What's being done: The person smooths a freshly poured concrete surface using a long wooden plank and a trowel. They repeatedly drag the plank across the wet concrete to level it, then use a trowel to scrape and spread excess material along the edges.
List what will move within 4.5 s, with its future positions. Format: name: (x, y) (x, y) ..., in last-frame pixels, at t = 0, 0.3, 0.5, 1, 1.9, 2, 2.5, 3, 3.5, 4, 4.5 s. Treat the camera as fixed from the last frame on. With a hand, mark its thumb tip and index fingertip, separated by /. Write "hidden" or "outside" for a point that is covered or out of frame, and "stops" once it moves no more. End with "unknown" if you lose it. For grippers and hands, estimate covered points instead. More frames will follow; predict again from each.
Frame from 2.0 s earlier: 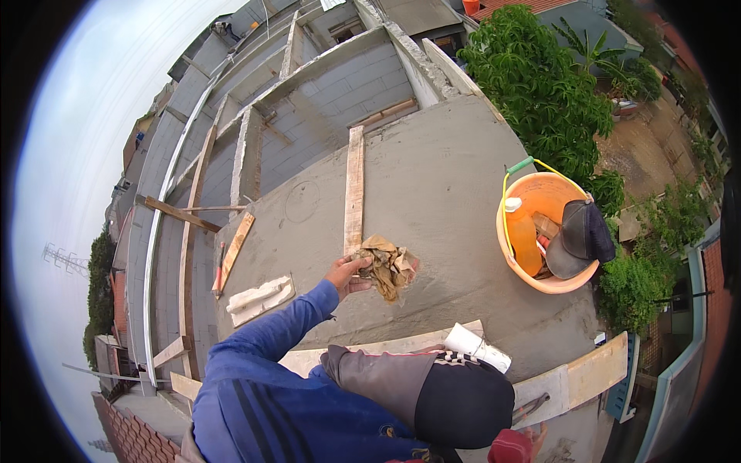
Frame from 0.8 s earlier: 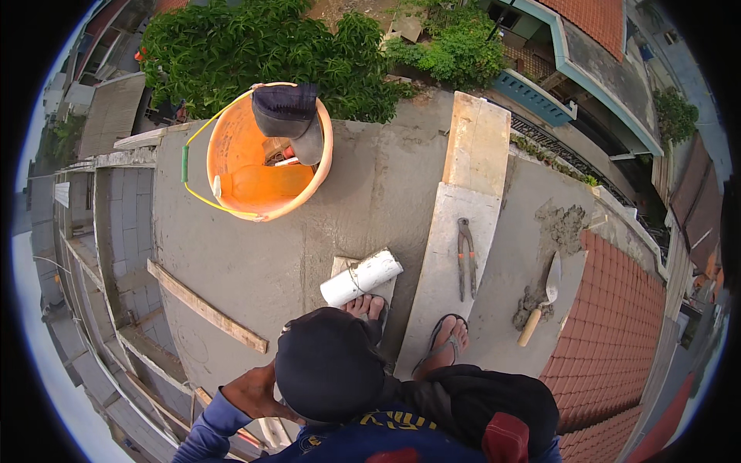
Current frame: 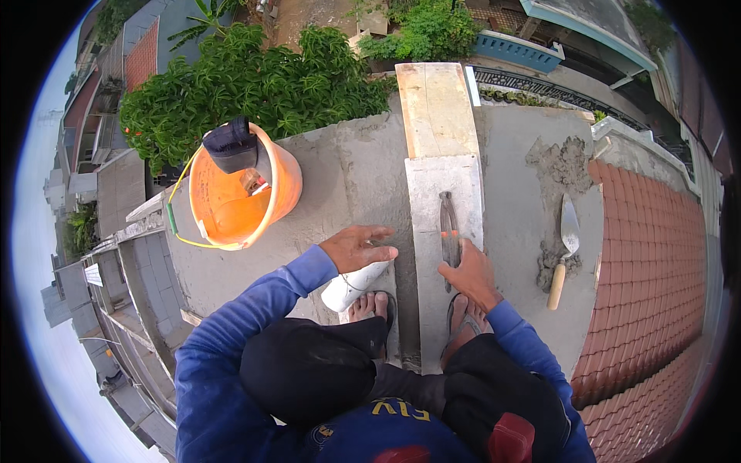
metal pincers: (449, 231) (433, 244) (422, 237) (197, 215) (231, 190) stops
pointed trowel with wooden handle: (567, 248) (567, 248) (567, 248) (567, 248) (565, 246) (566, 246) (611, 222) (592, 223) (585, 220) (592, 186) (579, 173)
left hand: (396, 255)/(387, 233) (445, 255)/(439, 246) (432, 237)/(430, 243) (205, 214)/(207, 212) (203, 182)/(190, 167) (278, 161)/(263, 136) (461, 221)/(463, 143) (458, 224)/(461, 146) unknown
right hand: (450, 264)/(464, 245) (428, 286)/(428, 262) (433, 289)/(435, 255) (515, 267)/(520, 252) (551, 270)/(563, 277) (555, 267)/(566, 272) (612, 247)/(614, 244) (591, 256)/(600, 247) (578, 255)/(589, 249) (599, 209)/(602, 207) (598, 205)/(600, 201)

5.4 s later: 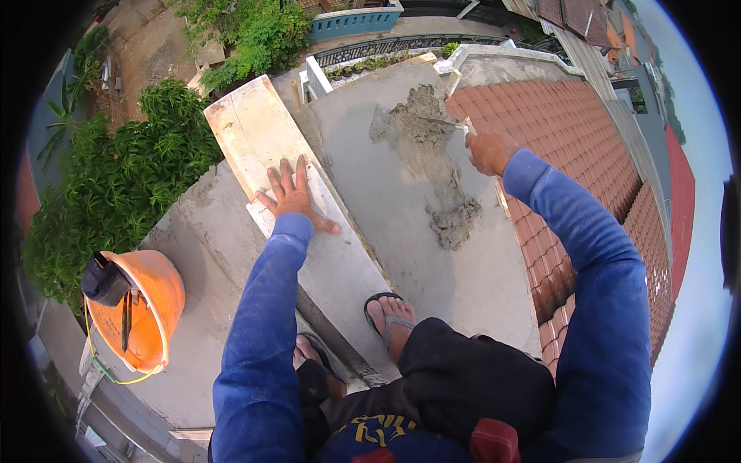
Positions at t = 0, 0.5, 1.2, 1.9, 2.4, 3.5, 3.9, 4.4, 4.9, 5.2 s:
pointed trowel with wooden handle: (461, 126) (475, 144) (445, 118) (458, 111) (452, 111) (466, 144) (466, 159) (462, 178) (443, 138) (442, 130)
right hand: (475, 156)/(476, 146) (485, 170)/(487, 158) (464, 137)/(462, 132) (484, 135)/(479, 127) (476, 135)/(474, 131) (489, 163)/(489, 161) (487, 185)/(482, 177) (475, 208)/(478, 194) (457, 161)/(459, 157) (462, 151)/(460, 147)

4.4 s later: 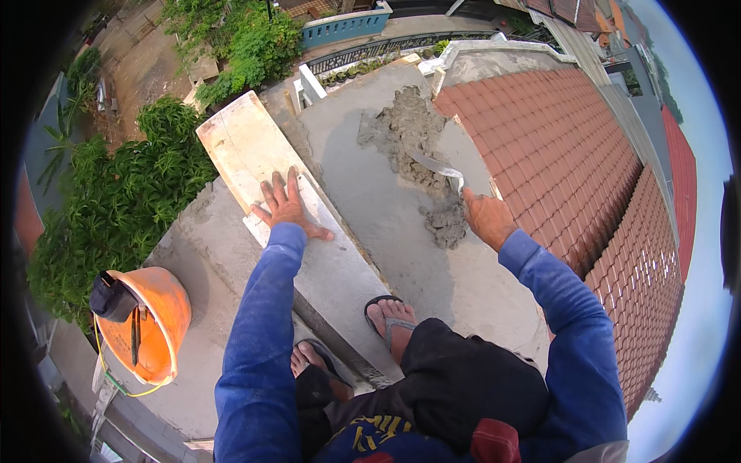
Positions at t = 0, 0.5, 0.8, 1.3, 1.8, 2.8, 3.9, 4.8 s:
pointed trowel with wooden handle: (454, 176) (431, 138) (430, 130) (441, 112) (440, 116) (456, 128) (448, 123) (450, 115)
right hand: (469, 205)/(471, 191) (447, 160)/(449, 155) (451, 149)/(449, 145) (462, 124)/(461, 119) (464, 138)/(461, 134) (468, 164)/(468, 154) (474, 142)/(471, 139) (470, 136)/(472, 135)

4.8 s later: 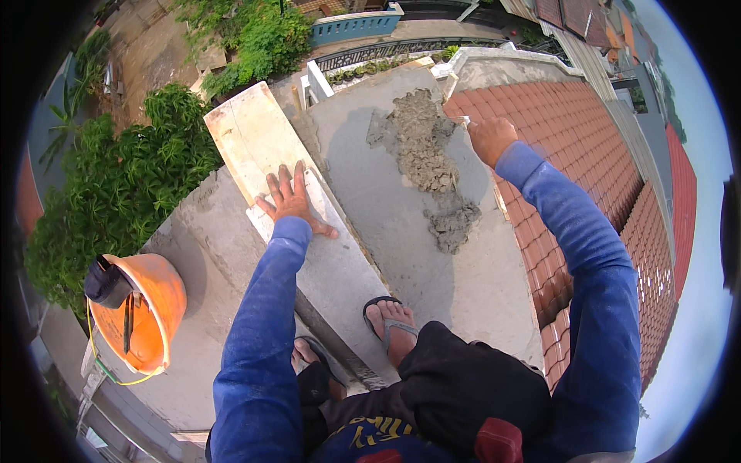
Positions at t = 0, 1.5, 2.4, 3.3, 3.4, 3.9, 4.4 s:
pointed trowel with wooden handle: (461, 120) (448, 109) (443, 128) (443, 123) (440, 132) (453, 130) (445, 114)
right hand: (479, 143)/(481, 142) (470, 137)/(470, 134) (466, 149)/(463, 142) (462, 147)/(464, 146) (464, 150)/(465, 149) (468, 147)/(469, 145) (468, 138)/(467, 135)

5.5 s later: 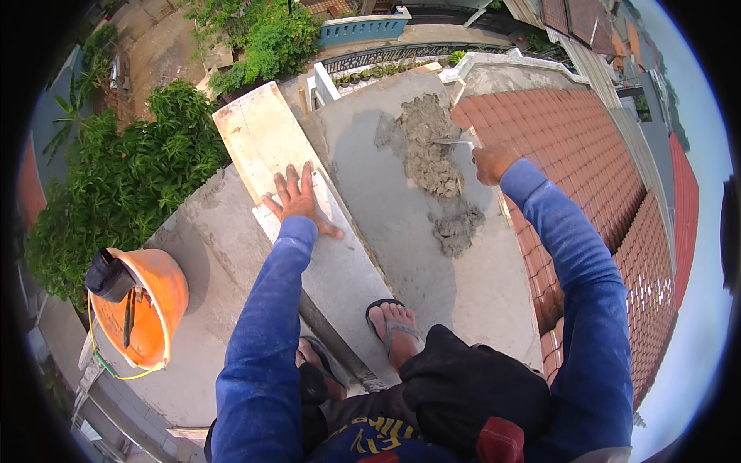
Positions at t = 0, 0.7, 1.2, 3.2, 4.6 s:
pointed trowel with wooden handle: (465, 144) (467, 194) (395, 171) (333, 258) (330, 251)
dark baseball cap: (109, 277) (109, 277) (109, 277) (109, 277) (119, 246)
right hand: (488, 174)/(483, 164) (472, 225)/(480, 213) (403, 179)/(389, 188) (359, 285)/(359, 260) (421, 258)/(424, 243)

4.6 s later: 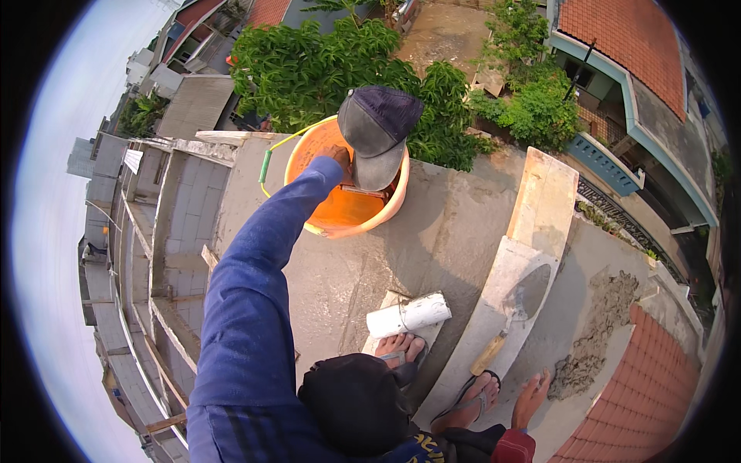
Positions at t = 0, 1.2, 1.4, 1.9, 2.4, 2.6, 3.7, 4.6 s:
trowel with red handle: hidden (316, 144) (302, 122) (249, 124) (506, 325) (511, 360) (621, 325) (623, 312)
dark baseball cap: (377, 130) (357, 172) stops
left hand: (346, 177)/(343, 170) (308, 157)/(304, 145) (300, 139)/(294, 132) (248, 115)/(245, 109) (488, 330)/(506, 312) (496, 360)/(518, 346) (510, 236)/(523, 199) (508, 235)/(521, 198)
right hand: (537, 375)/(545, 368) (546, 370)/(553, 361) (546, 372)/(553, 363) (545, 374)/(552, 365) (521, 352)/(558, 321) (503, 366)/(519, 353) (619, 331)/(625, 330) (624, 319)/(625, 319)

